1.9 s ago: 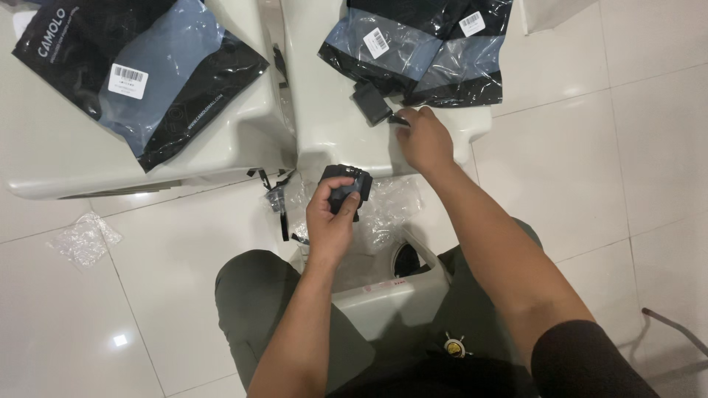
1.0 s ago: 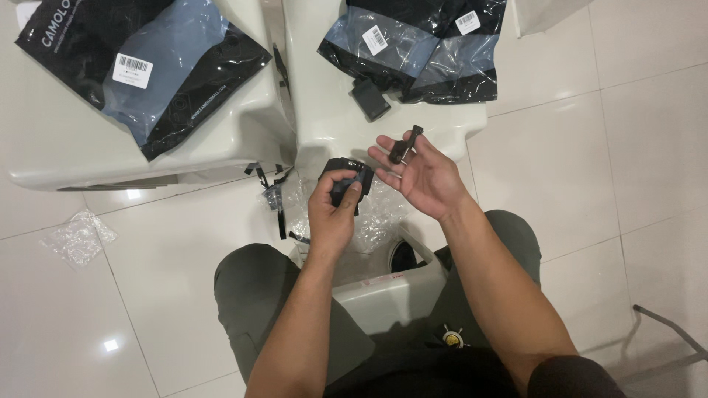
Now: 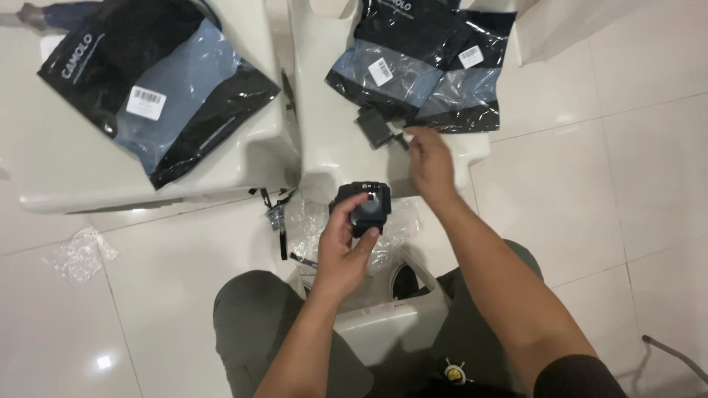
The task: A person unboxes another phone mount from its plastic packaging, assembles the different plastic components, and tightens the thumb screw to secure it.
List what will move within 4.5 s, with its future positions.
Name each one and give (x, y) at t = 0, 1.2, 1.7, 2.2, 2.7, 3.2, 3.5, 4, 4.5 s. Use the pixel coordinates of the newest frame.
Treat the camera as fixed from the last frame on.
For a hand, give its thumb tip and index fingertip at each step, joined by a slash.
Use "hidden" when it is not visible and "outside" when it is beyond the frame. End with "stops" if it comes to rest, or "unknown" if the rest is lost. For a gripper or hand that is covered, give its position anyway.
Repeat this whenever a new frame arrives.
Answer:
black strap with mount base: (363, 207) (353, 175) (375, 153) (367, 161) stops
black phone clamp: (374, 126) (455, 241) (464, 258) (410, 287) (397, 334) (423, 361) outside outside outside
small black mount adapter: hidden hidden hidden hidden (482, 374) (499, 377) (506, 396) outside outside
left hand: (377, 239)/(364, 202) (378, 150)/(346, 112) (389, 133)/(363, 102) (420, 281)/(413, 261) (413, 363)/(345, 296) outside/(402, 323) outside/(429, 362) outside outside
right hand: (417, 151)/(410, 137) (456, 278)/(455, 258) (463, 291)/(458, 273) (428, 330)/(420, 316) outside/(477, 365) (485, 397)/(487, 362) outside/(486, 375) outside outside

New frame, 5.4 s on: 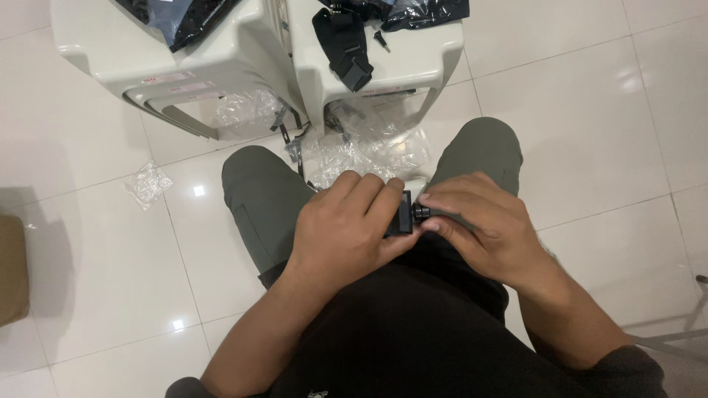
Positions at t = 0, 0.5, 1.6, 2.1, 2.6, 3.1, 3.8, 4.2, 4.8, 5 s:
black phone clamp: (399, 213) (394, 218) (394, 217) (392, 215) (399, 209) (395, 202) (383, 216) (386, 223) (364, 218) (366, 226)
small black mount adapter: (420, 212) (414, 216) (412, 215) (411, 213) (418, 205) (412, 198) (403, 218) (406, 224) (388, 225) (388, 232)
left hand: (428, 240)/(398, 191) (423, 241)/(392, 198) (418, 242)/(389, 197) (416, 242)/(388, 197) (423, 238)/(396, 190) (409, 226)/(390, 179) (409, 244)/(390, 197) (404, 248)/(394, 201) (407, 244)/(390, 205) (407, 248)/(391, 211)
right hand: (424, 222)/(421, 206) (415, 228)/(415, 215) (409, 227)/(409, 210) (407, 227)/(410, 208) (416, 224)/(417, 203) (409, 215)/(414, 196) (403, 234)/(414, 212) (400, 244)/(414, 225) (402, 250)/(401, 218) (392, 253)/(391, 233)

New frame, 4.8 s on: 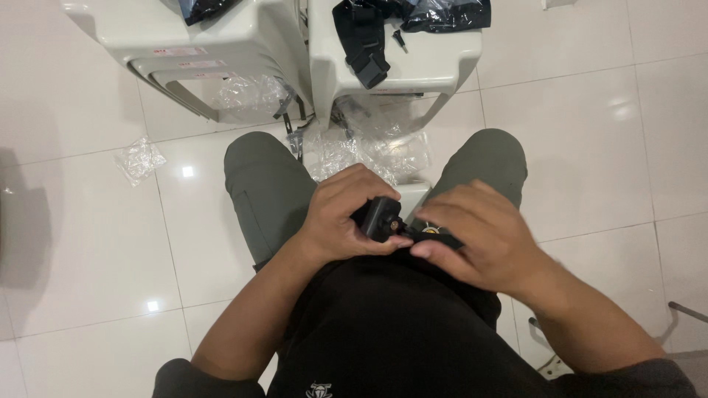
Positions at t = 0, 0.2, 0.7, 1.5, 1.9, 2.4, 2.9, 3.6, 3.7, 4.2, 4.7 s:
black phone clamp: (377, 218) (378, 225) (394, 231) (399, 228) (402, 226) (401, 228) (401, 241) (404, 236) (405, 233) (407, 237) (407, 223)
small black mount adapter: (400, 227) (400, 234) (409, 235) (415, 228) (417, 224) (416, 230) (413, 243) (416, 231) (416, 228) (420, 234) (419, 221)
left hand: (418, 248)/(405, 207) (418, 251)/(405, 213) (386, 258)/(391, 212) (410, 241)/(402, 227) (406, 229)/(398, 204) (407, 230)/(401, 208) (404, 246)/(402, 221) (401, 231)/(402, 215) (396, 226)/(400, 211) (403, 226)/(405, 215) (400, 215)/(400, 205)
right hand: (412, 254)/(414, 220) (403, 255)/(403, 235) (401, 249)/(412, 222) (418, 255)/(425, 251) (411, 235)/(422, 217) (410, 247)/(426, 227) (408, 260)/(421, 243) (418, 239)/(416, 234) (419, 236)/(418, 231) (421, 241)/(423, 238) (419, 228)/(415, 223)

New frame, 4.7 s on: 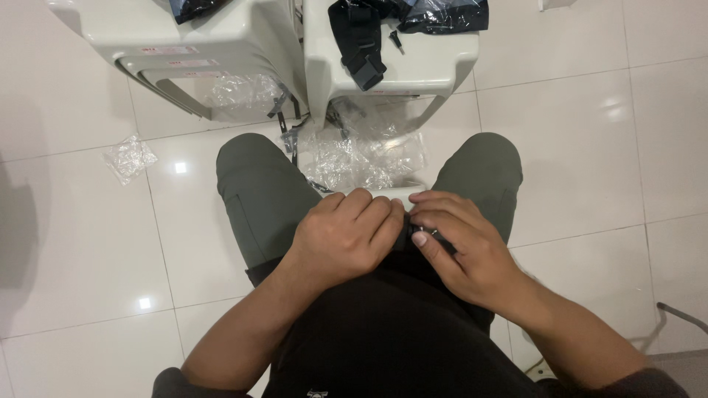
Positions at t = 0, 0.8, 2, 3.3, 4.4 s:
black phone clamp: (403, 232) (396, 225) (390, 232) (400, 238) (385, 225)
small black mount adapter: (415, 230) (411, 227) (409, 233) (416, 241) (403, 240)
left hand: (395, 223)/(396, 213) (411, 242)/(396, 208) (409, 255)/(395, 215) (418, 258)/(409, 215) (411, 258)/(414, 215)
right hand: (415, 237)/(411, 231) (404, 238)/(412, 217) (408, 248)/(411, 223) (407, 252)/(423, 234) (401, 260)/(410, 246)

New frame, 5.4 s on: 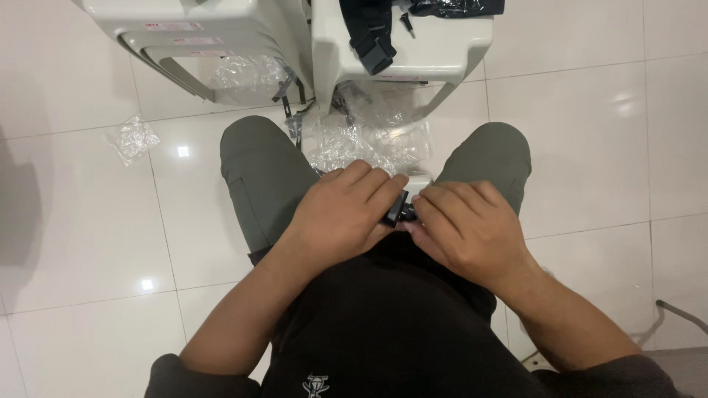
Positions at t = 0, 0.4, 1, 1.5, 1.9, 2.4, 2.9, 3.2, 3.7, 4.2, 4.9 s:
black phone clamp: (394, 209) (395, 218) (402, 216) (404, 190) (393, 193) (388, 174) (382, 181) (386, 180) (388, 201) (380, 195) (374, 210)
small black mount adapter: (408, 212) (406, 222) (412, 220) (443, 199) (430, 200) (416, 199) (410, 202) (415, 202) (409, 187) (413, 192) (410, 201)
left hand: (400, 230)/(404, 187) (390, 235)/(400, 197) (390, 228)/(405, 194) (386, 215)/(397, 163) (380, 218)/(384, 165) (381, 191)/(390, 175) (379, 188)/(382, 181) (382, 186)/(385, 180) (386, 209)/(388, 208) (378, 195)/(382, 182) (368, 213)/(373, 200)
right hand: (406, 225)/(413, 206) (408, 235)/(417, 217) (410, 238)/(426, 218) (409, 223)/(426, 175) (423, 216)/(432, 191) (410, 209)/(420, 202) (407, 210)/(414, 212) (412, 209)/(418, 212) (417, 187)/(406, 195) (419, 209)/(421, 163) (415, 224)/(419, 177)

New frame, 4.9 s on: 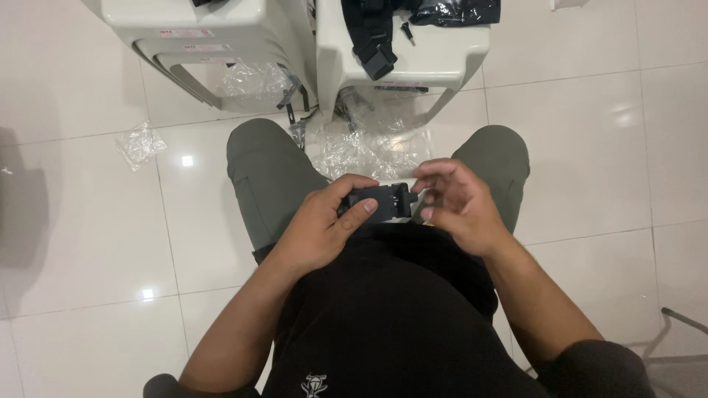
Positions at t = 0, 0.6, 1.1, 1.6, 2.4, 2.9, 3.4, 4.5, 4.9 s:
black strap with mount base: (370, 35) (370, 35) (370, 35) (370, 35) (370, 35) (370, 43) (346, 27) (400, 118) (387, 160)
black phone clamp: (378, 203) (380, 205) (383, 174) (387, 102) (403, 56) (421, 60) (418, 63) (444, 78) (462, 108)
small black mount adapter: (414, 198) (416, 202) (417, 174) (419, 111) (410, 92) (406, 83) (409, 87) (434, 126) (449, 148)
left hand: (373, 205)/(378, 195) (372, 201)/(379, 191) (377, 175)/(382, 165) (381, 103)/(385, 97) (407, 48)/(404, 47) (378, 86)/(389, 61) (346, 18)/(327, 4) (407, 124)/(404, 102) (381, 143)/(375, 149)
right hand: (418, 220)/(422, 174) (424, 194)/(414, 190) (423, 178)/(421, 153) (422, 119)/(425, 97) (419, 68)/(430, 50) (423, 68)/(443, 44) (420, 55)/(412, 59) (419, 124)/(427, 91) (462, 102)/(451, 100)

